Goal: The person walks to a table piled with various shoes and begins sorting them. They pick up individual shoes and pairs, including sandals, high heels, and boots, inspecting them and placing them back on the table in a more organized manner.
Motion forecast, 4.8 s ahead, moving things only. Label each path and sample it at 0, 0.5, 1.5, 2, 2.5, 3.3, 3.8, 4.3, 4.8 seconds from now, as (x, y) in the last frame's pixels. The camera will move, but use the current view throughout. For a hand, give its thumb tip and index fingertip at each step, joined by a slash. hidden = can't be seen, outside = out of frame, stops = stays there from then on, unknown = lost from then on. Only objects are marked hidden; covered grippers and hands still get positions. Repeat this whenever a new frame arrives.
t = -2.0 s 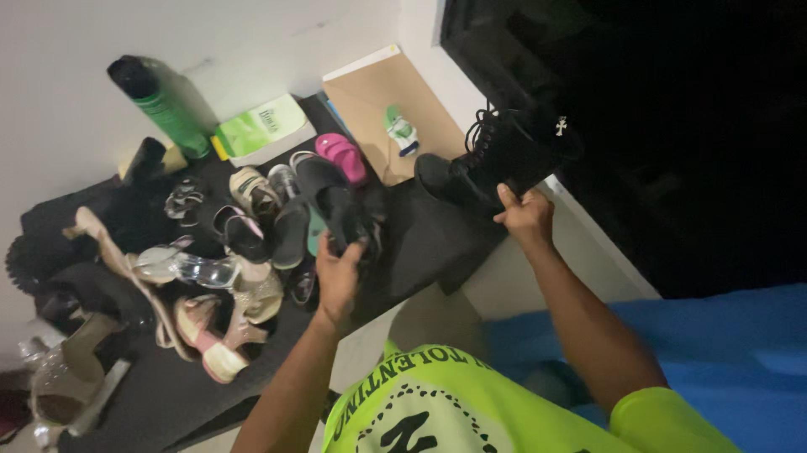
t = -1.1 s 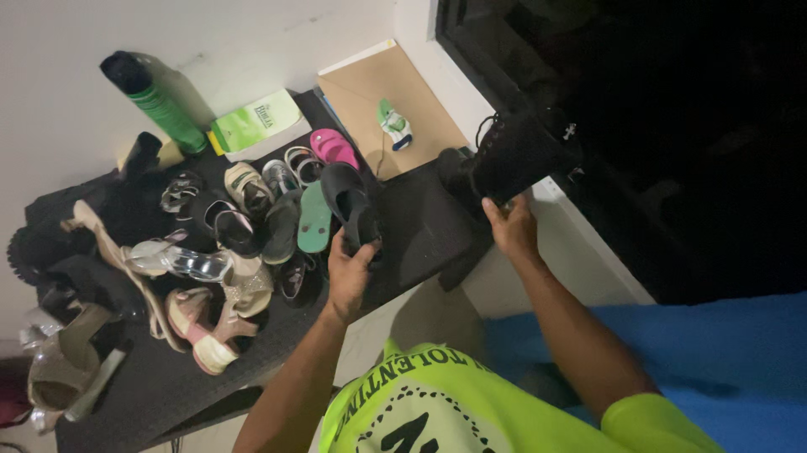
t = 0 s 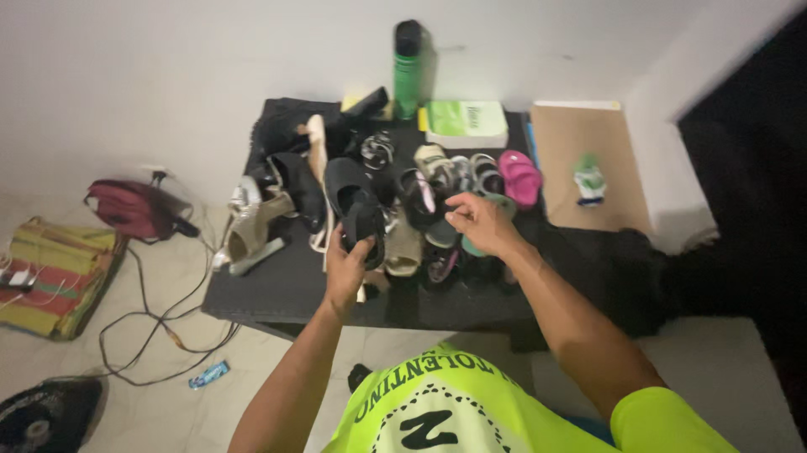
black lace-up boot: (309, 122) (309, 122) (335, 127) (322, 114) (340, 92) (366, 47) (428, 116) (429, 152) (443, 183)
black Mary Jane shoe: (354, 208) (322, 200) (329, 201) (327, 202) (326, 200) (324, 201) (325, 201) (331, 193) (386, 185)
left hand: (369, 240)/(357, 221) (336, 229)/(316, 212) (339, 231)/(330, 218) (336, 228)/(329, 215) (336, 229)/(329, 217) (334, 229)/(323, 215) (338, 233)/(323, 218) (348, 215)/(344, 205) (385, 201)/(409, 204)
right hand: (447, 218)/(446, 204) (391, 194)/(392, 184) (372, 98)/(375, 125) (361, 93)/(352, 106) (364, 68)/(353, 73) (407, 17)/(393, 16) (476, 103)/(460, 98) (461, 164)/(440, 167) (435, 225)/(426, 228)

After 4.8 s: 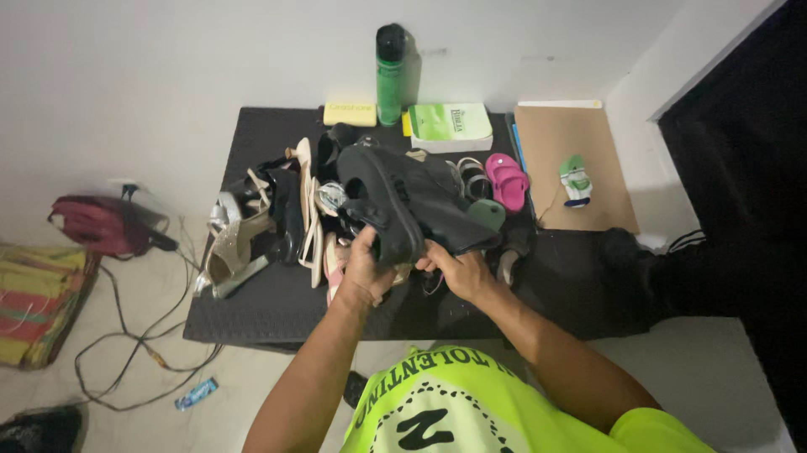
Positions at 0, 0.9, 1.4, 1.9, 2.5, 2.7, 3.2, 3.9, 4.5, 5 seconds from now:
black lace-up boot: (435, 201) (419, 203) (410, 198) (512, 120) (606, 181) (628, 209) (655, 285) (652, 277) (654, 275) (658, 286)
black Mary Jane shoe: (376, 204) (364, 203) (333, 220) (369, 222) (422, 236) (444, 234) (475, 251) (499, 254) (496, 261) (470, 258)
left hand: (376, 221)/(401, 222) (372, 222)/(390, 217) (334, 227)/(363, 221) (392, 247)/(389, 235) (453, 272)/(434, 251) (469, 274)/(449, 255) (490, 298)/(477, 272) (512, 301)/(499, 278) (511, 300)/(496, 278) (475, 300)/(463, 266)
right hand: (429, 244)/(420, 247) (439, 213)/(450, 174) (430, 203)/(428, 168) (468, 167)/(482, 164) (551, 217)/(560, 216) (571, 241)/(578, 261) (601, 296)/(625, 316) (600, 298)/(608, 322) (608, 300)/(633, 317) (560, 304)/(576, 305)

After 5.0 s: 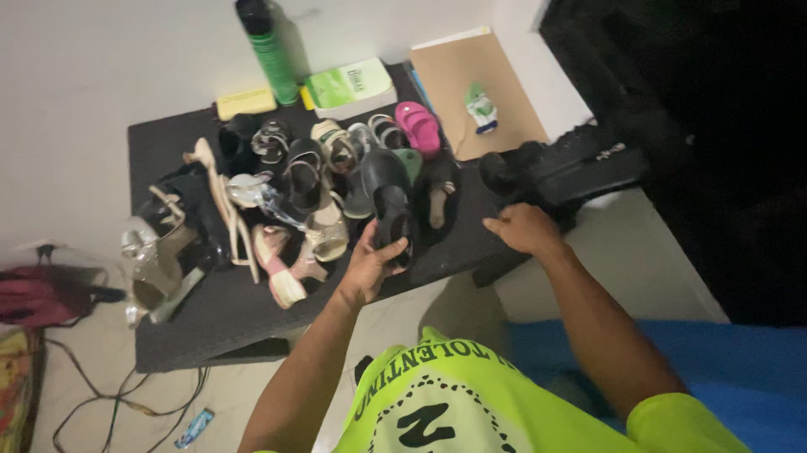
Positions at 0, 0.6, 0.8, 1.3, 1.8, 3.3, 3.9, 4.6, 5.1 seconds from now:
black Mary Jane shoe: (390, 205) (337, 212) (325, 216) (310, 213) (336, 188) (368, 118) (360, 117) (331, 115) (340, 128)
small black shoe with pink lining: (304, 176) (304, 176) (304, 176) (304, 176) (304, 176) (301, 171) (280, 150) (299, 138) (311, 154)
left hand: (403, 242)/(388, 215) (355, 269)/(338, 229) (342, 268)/(324, 230) (329, 260)/(318, 230) (280, 268)/(264, 248) (303, 203)/(284, 203) (304, 188)/(286, 180) (323, 174)/(302, 166) (334, 182)/(319, 176)
right hand: (484, 223)/(502, 221) (358, 254)/(363, 222) (346, 254)/(351, 222) (342, 246)/(345, 239) (355, 229)/(356, 214) (388, 153)/(392, 147) (387, 159)/(384, 138) (355, 156)/(357, 138) (361, 169)/(366, 146)

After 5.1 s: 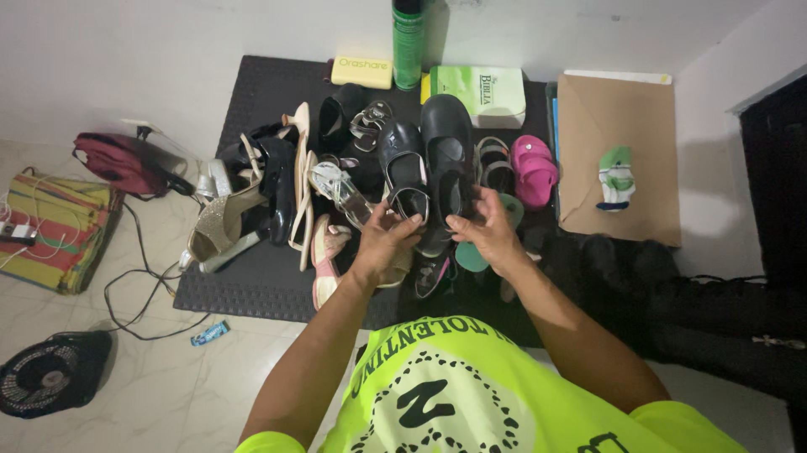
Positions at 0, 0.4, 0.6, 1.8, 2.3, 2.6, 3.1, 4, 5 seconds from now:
black Mary Jane shoe: (448, 161) (529, 135) (538, 141) (347, 189) (382, 200) (377, 202) (372, 204) (372, 204) (388, 202)
small black shoe with pink lining: (405, 174) (449, 163) (473, 154) (450, 212) stops
green flip-flop: (482, 242) (482, 242) (482, 242) (485, 230) (530, 208) (540, 219) (523, 227) (530, 269) (530, 269)
dark grey flip-flop: (435, 237) (435, 237) (435, 237) (435, 237) (435, 237) (435, 237) (435, 237) (519, 203) (516, 225)
left hand: (417, 220)/(404, 199) (440, 199)/(422, 190) (465, 185)/(441, 181) (379, 235)/(363, 213) (391, 252)/(379, 220) (389, 251)/(377, 221) (384, 252)/(374, 224) (384, 255)/(371, 224) (397, 249)/(384, 220)
right hand: (452, 218)/(467, 188) (522, 191)/(533, 177) (534, 199)/(544, 188) (462, 257)/(481, 209) (530, 228)/(534, 204) (556, 245)/(553, 215) (518, 255)/(526, 226) (540, 193)/(550, 182) (422, 263)/(441, 259)

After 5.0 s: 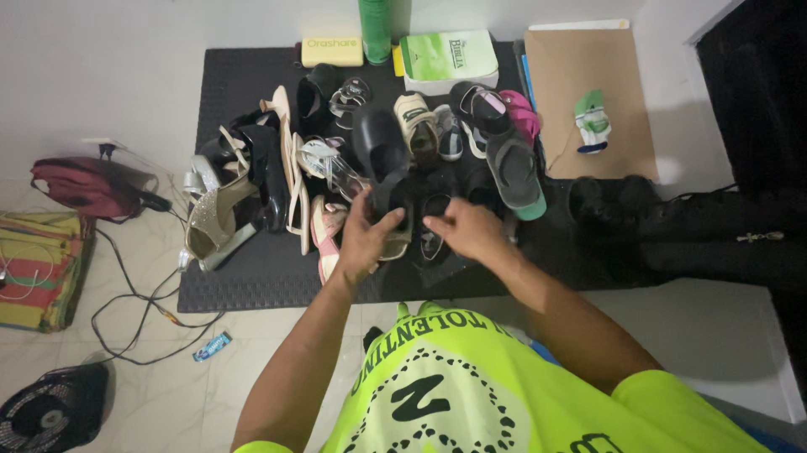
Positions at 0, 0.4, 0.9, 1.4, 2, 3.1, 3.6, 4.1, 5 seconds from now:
black Mary Jane shoe: (385, 166) (442, 155) (532, 143) (557, 150) (550, 127) (419, 141) (408, 148) (402, 152) (388, 187)
black Mary Jane shoe: (480, 195) (480, 195) (480, 195) (480, 195) (468, 206) (336, 166) (333, 179) (333, 183) (285, 223)
left hand: (401, 210)/(382, 186) (440, 212)/(428, 183) (465, 238)/(462, 215) (471, 224)/(455, 207) (437, 196)/(432, 187) (388, 209)/(341, 168) (378, 215)/(348, 173) (378, 216)/(352, 180) (295, 244)/(324, 220)
right hand: (426, 222)/(442, 218) (455, 206)/(457, 185) (520, 195)/(521, 175) (543, 201)/(545, 181) (541, 182)/(542, 168) (433, 196)/(435, 172) (424, 206)/(425, 178) (422, 204)/(420, 181) (410, 213)/(410, 198)

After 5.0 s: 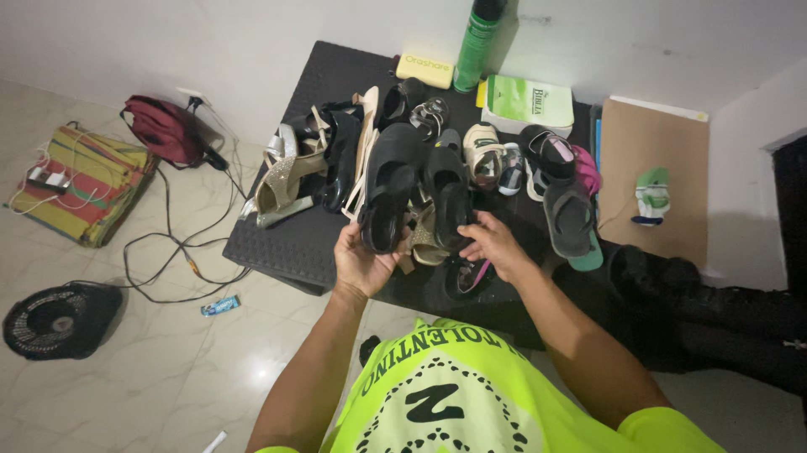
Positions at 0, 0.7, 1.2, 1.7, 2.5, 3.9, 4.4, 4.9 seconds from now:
black Mary Jane shoe: (448, 199) (452, 186) (451, 189) (450, 189) (441, 184) (448, 186) stops
black Mary Jane shoe: (390, 186) (424, 184) (432, 191) (433, 192) (418, 180) (430, 193) (432, 191) (423, 187)
left hand: (356, 221)/(387, 209) (429, 232)/(407, 190) (423, 227)/(413, 197) (427, 224)/(420, 195) (436, 210)/(404, 182) (421, 196)/(422, 190) (426, 197)/(420, 186) (411, 215)/(424, 183)
right hand: (462, 227)/(463, 216) (472, 219)/(486, 188) (441, 239)/(442, 216) (446, 216)/(456, 207) (447, 198)/(454, 192) (454, 203)/(439, 197) (455, 188)/(460, 187) (522, 137)/(510, 143)

